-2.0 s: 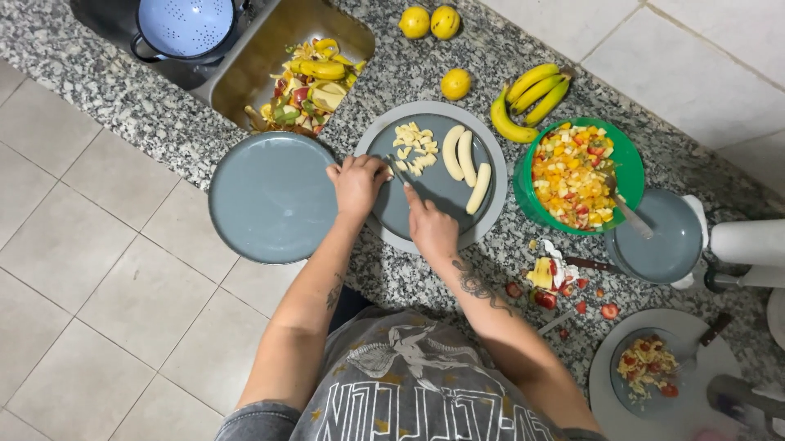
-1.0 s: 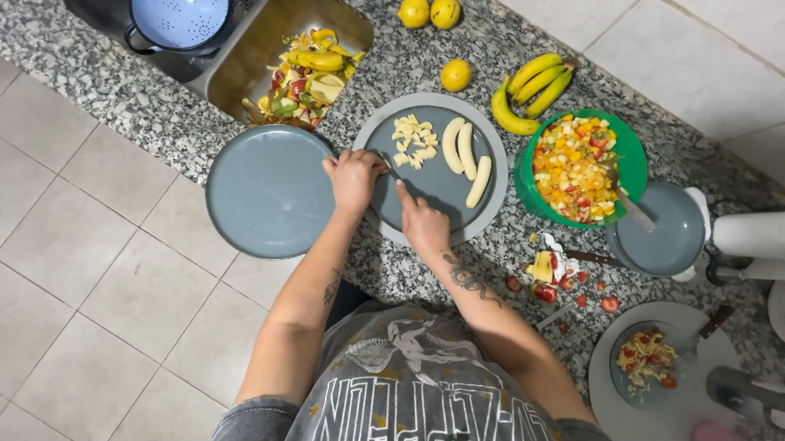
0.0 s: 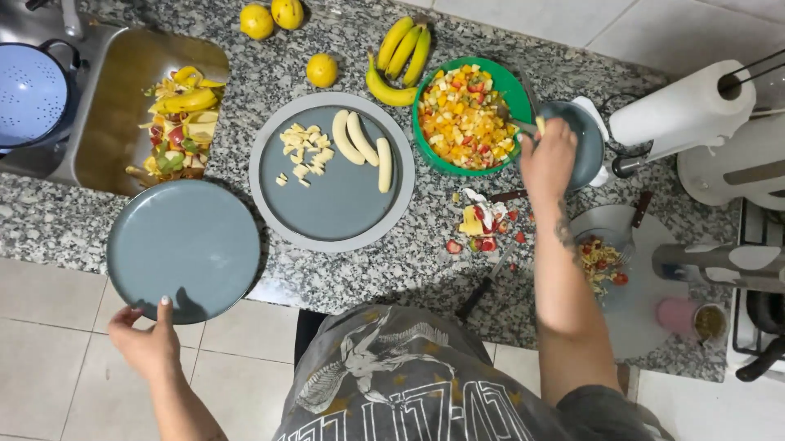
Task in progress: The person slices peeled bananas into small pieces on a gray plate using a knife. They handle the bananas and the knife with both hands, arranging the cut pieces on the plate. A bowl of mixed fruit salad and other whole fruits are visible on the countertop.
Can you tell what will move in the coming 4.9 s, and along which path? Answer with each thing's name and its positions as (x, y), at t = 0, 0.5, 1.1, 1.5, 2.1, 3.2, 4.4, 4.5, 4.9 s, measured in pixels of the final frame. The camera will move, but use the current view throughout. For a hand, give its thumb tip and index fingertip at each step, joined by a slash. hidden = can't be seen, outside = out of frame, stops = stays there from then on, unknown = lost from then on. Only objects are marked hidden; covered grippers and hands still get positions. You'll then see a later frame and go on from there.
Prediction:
large gray plate: (184, 251) (185, 256) (151, 242) (188, 242) (230, 230) (259, 210) (473, 128) stops
small knife with a pale yellow handle: (530, 127) (529, 120) (465, 152) (515, 137) (540, 118) (577, 41) (626, 146) (620, 148) (598, 143)
metal spoon: (518, 124) (519, 119) (455, 143) (501, 126) (495, 119) (499, 110) (570, 119) (562, 121) (538, 127)
left hand: (164, 301)/(136, 312) (180, 321)/(174, 317) (134, 334)/(128, 326) (160, 326)/(153, 325) (189, 307)/(186, 293) (213, 282)/(211, 269) (425, 172)/(424, 165) (431, 168)/(430, 161) (427, 163)/(423, 172)
right hand: (522, 136)/(539, 138) (548, 130)/(546, 127) (478, 174)/(479, 166) (529, 150)/(526, 153) (533, 140)/(539, 143) (569, 78)/(573, 68) (564, 165)/(592, 179) (557, 168)/(586, 181) (539, 169)/(571, 177)

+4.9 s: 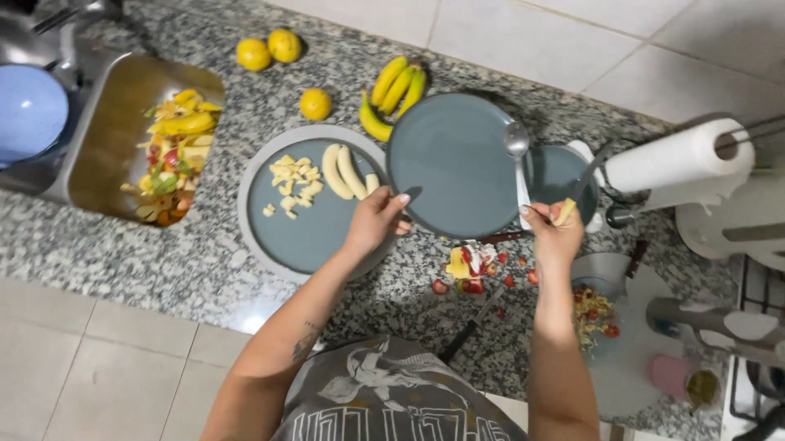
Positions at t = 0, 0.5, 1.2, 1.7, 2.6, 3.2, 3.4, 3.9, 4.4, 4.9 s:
small knife with a pale yellow handle: (580, 187) (534, 180) (432, 244) (358, 271) (318, 240) (298, 231) (290, 232) stops
metal spoon: (519, 169) (480, 160) (475, 156) stops
peeled banana: (331, 173) (327, 170) (315, 224) (300, 229) (307, 231) (302, 228) (299, 228) stops
left hand: (407, 196)/(404, 204) (317, 187)/(330, 180) (310, 230)/(307, 221) (282, 253)/(275, 236) (294, 245)/(291, 226) stops
right hand: (521, 208)/(552, 219) (495, 199)/(523, 204) (430, 260)/(432, 256) (377, 291)/(377, 281) (346, 246)/(334, 242) (325, 240)/(306, 235) (319, 240)/(303, 236) (311, 239)/(295, 235) (309, 238)/(295, 234) (316, 238)/(299, 234)

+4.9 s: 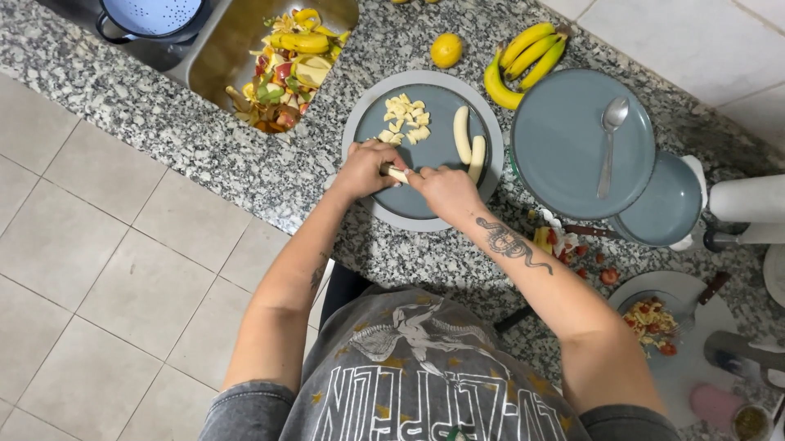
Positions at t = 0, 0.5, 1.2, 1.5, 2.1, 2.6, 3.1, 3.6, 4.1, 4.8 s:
small knife with a pale yellow handle: (402, 170) (409, 172) (417, 173) (418, 174) (423, 175) (433, 178) (439, 178) (444, 179) (450, 181) (459, 190)
peeled banana: (397, 175) (405, 177) (418, 180) (417, 180) (421, 181) (424, 182) (426, 181) (428, 180) (432, 183) (438, 186)
left hand: (400, 187)/(403, 169) (415, 190)/(413, 173) (422, 191)/(421, 175) (423, 191)/(422, 175) (423, 192)/(422, 174) (422, 190)/(422, 174) (422, 187)/(422, 172) (422, 188)/(423, 173) (437, 201)/(438, 180) (453, 198)/(447, 185)
right hand: (431, 184)/(415, 176) (437, 182)/(418, 177) (446, 180)/(430, 178) (450, 186)/(431, 181) (459, 184)/(442, 182) (466, 188)/(451, 185) (473, 186)/(459, 184) (478, 188)/(465, 186) (476, 191)/(460, 187) (486, 209)/(471, 199)

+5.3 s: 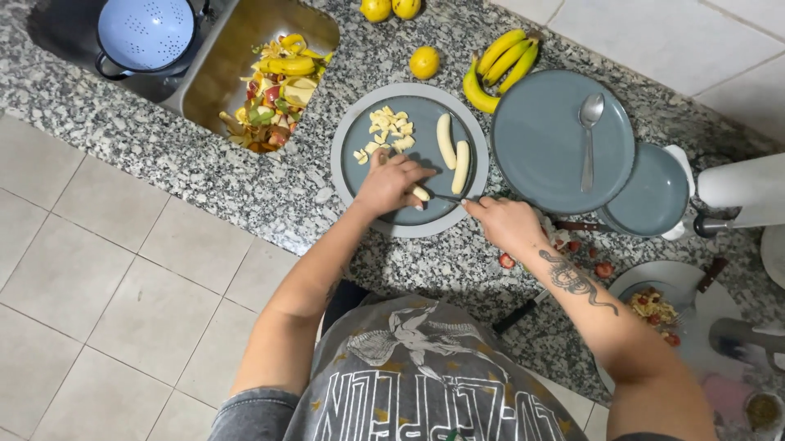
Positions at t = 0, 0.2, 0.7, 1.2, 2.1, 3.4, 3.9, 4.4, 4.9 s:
small knife with a pale yellow handle: (453, 200) (449, 199) (458, 205) (436, 215) (409, 199) (416, 187) (402, 191) (391, 184) (382, 181)
peeled banana: (416, 190) (405, 190) (406, 169) (398, 171) (392, 159) (389, 179) (395, 170) (378, 179) (376, 177)
left hand: (426, 210)/(429, 174) (400, 200)/(405, 181) (403, 186)/(402, 167) (390, 188)/(392, 170) (391, 168)/(383, 162) (378, 192)/(372, 180) (384, 189)/(379, 177) (371, 187)/(377, 170) (375, 186)/(377, 170)
right hand: (487, 218)/(468, 207) (484, 215)/(468, 206) (483, 220)/(472, 214) (461, 230)/(450, 223) (428, 214)/(418, 203) (428, 219)/(419, 201) (418, 220)/(410, 201) (412, 206)/(401, 192) (402, 203)/(389, 188)

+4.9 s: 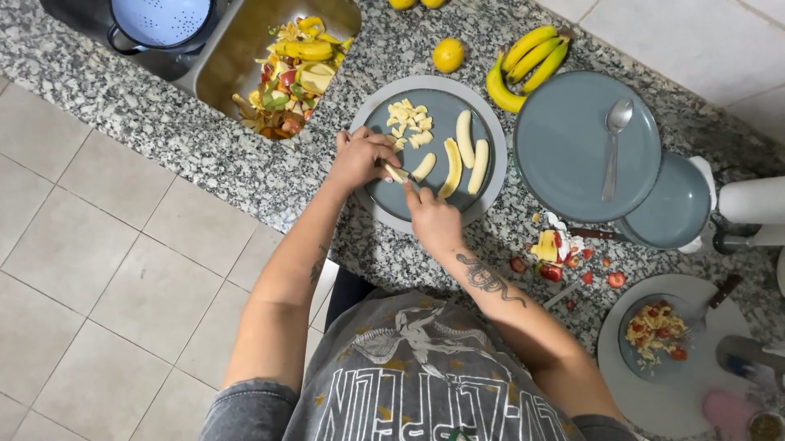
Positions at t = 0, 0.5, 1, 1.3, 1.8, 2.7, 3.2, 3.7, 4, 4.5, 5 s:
small knife with a pale yellow handle: (402, 178) (403, 176) (412, 177) (414, 178) (416, 180) (421, 181) (449, 180) (430, 171) (425, 174) (424, 169) (424, 166)
peeled banana: (395, 173) (396, 172) (404, 175) (404, 175) (409, 180) (410, 182) (405, 178) (405, 169) (407, 167) (402, 160) (405, 159)
left hand: (393, 181)/(397, 165) (393, 181)/(396, 165) (412, 184)/(415, 173) (411, 186)/(413, 176) (415, 188)/(416, 176) (417, 186)/(417, 179) (403, 194)/(417, 164) (410, 182)/(403, 164) (413, 175)/(407, 163) (405, 169)/(400, 157) (408, 169)/(403, 156)
right hand: (421, 201)/(408, 185) (424, 201)/(409, 187) (431, 195)/(419, 187) (434, 194)/(418, 187) (443, 192)/(428, 192) (459, 191)/(439, 189) (485, 201)/(466, 194) (447, 205)/(440, 184) (442, 204)/(436, 187) (441, 200)/(435, 181) (439, 198)/(433, 181)

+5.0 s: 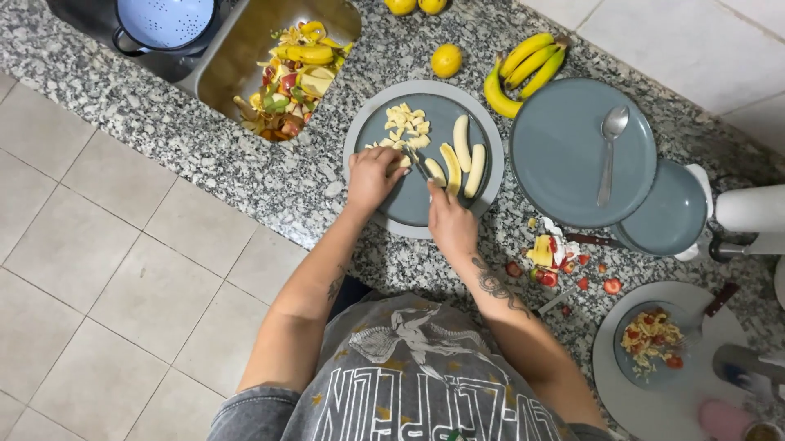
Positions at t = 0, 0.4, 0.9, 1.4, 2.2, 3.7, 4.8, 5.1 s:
left hand: (406, 172)/(401, 159) (417, 174)/(424, 160) (403, 176)/(403, 160) (407, 176)/(404, 163) (407, 174)/(406, 161) (408, 176)/(404, 158) (399, 172)/(393, 162) (394, 170)/(389, 159)

